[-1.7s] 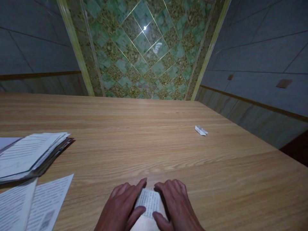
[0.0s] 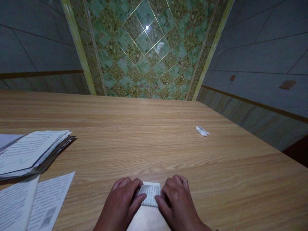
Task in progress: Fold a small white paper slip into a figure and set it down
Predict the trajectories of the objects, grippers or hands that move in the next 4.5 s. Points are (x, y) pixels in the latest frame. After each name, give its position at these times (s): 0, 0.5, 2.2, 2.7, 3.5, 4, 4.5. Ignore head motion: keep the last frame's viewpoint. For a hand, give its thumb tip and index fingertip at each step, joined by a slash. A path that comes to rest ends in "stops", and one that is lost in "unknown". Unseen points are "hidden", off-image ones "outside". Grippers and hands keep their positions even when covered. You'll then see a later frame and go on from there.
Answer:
small white printed paper slip: (150, 194) (151, 194) (153, 191) (150, 201) (148, 202) (148, 200) (149, 199)
left hand: (144, 193)/(142, 192) (144, 192)/(143, 191) (134, 212)/(146, 201) unknown
right hand: (160, 195)/(162, 202) (160, 193)/(161, 197) (161, 198)/(164, 197) (149, 208)/(153, 210) (154, 219)/(156, 218) (152, 211)/(153, 208) (154, 212)/(154, 207)

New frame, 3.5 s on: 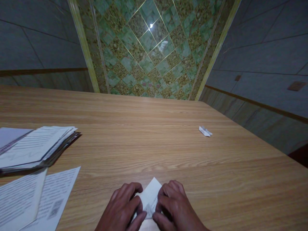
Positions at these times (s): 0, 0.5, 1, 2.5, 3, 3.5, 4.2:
left hand: (141, 210)/(140, 215) (143, 206)/(141, 208) (146, 204)/(144, 206) unknown
right hand: (156, 216)/(157, 216) (153, 208)/(155, 205) (155, 209)/(156, 204) (155, 212)/(155, 212) (155, 206)/(159, 203) (153, 207)/(156, 201) (151, 205)/(156, 198)

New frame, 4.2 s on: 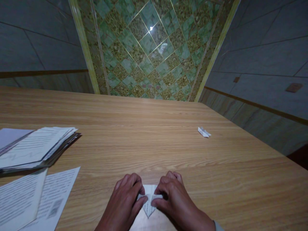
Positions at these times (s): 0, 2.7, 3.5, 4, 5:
left hand: (144, 197)/(144, 199) (142, 204)/(151, 200) (143, 193)/(143, 195) (145, 194)/(144, 204) (138, 230)/(149, 214)
right hand: (150, 205)/(155, 198) (153, 206)/(152, 206) (152, 210)/(151, 204) (150, 210)/(152, 207) (164, 198)/(161, 186)

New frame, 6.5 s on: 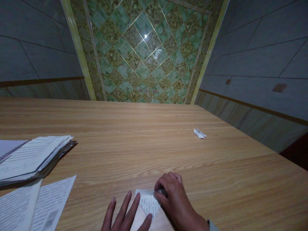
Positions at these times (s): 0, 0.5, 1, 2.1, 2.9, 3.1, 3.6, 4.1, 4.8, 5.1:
right hand: (157, 194)/(155, 193) (153, 194)/(157, 198) (151, 197)/(159, 204) (151, 204)/(148, 200) (162, 205)/(161, 203) (158, 203)/(163, 206) (154, 209)/(156, 193) (159, 201)/(158, 204) (156, 207)/(159, 209) (156, 210)/(158, 212)

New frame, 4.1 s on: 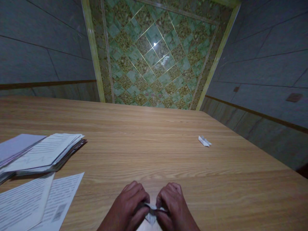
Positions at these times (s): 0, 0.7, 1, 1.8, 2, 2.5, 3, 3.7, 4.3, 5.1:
small white printed paper slip: (152, 212) (151, 206) (151, 204) (151, 203) (151, 203) (152, 203) (151, 202) (150, 210) (155, 213) (154, 206)
left hand: (151, 206)/(148, 208) (142, 218)/(146, 218) (142, 215)/(142, 217) (141, 207)/(137, 210) (140, 207)/(136, 208) (147, 211)/(144, 218) (147, 210)/(144, 217) (148, 208)/(147, 215) (146, 207)/(147, 212) (154, 214)/(159, 216)
right hand: (160, 207)/(159, 210) (157, 213)/(160, 216) (157, 217)/(159, 218) (163, 206)/(162, 210) (161, 207)/(161, 209) (159, 207)/(159, 208) (155, 213)/(158, 221) (152, 207)/(153, 215) (167, 207)/(167, 212) (159, 209)/(152, 206)

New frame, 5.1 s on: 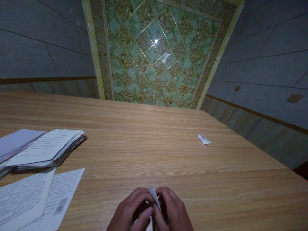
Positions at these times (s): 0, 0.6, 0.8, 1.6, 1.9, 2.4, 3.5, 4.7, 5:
small white printed paper slip: (154, 201) (150, 198) (149, 199) (153, 202) (154, 200) (146, 212) (143, 217) (150, 218) (158, 208)
left hand: (153, 209)/(158, 210) (152, 202)/(150, 203) (153, 204)/(151, 205) (151, 210)/(153, 185) (150, 208)/(154, 188) (148, 212)/(148, 200) (150, 217)/(151, 204) (156, 206)/(153, 212) (158, 209)/(151, 211)
right hand: (158, 204)/(151, 201) (147, 214)/(146, 194) (149, 212)/(147, 193) (156, 212)/(148, 188) (156, 209)/(148, 189) (158, 215)/(149, 198) (144, 213)/(148, 202) (156, 199)/(158, 211) (163, 190)/(165, 201)

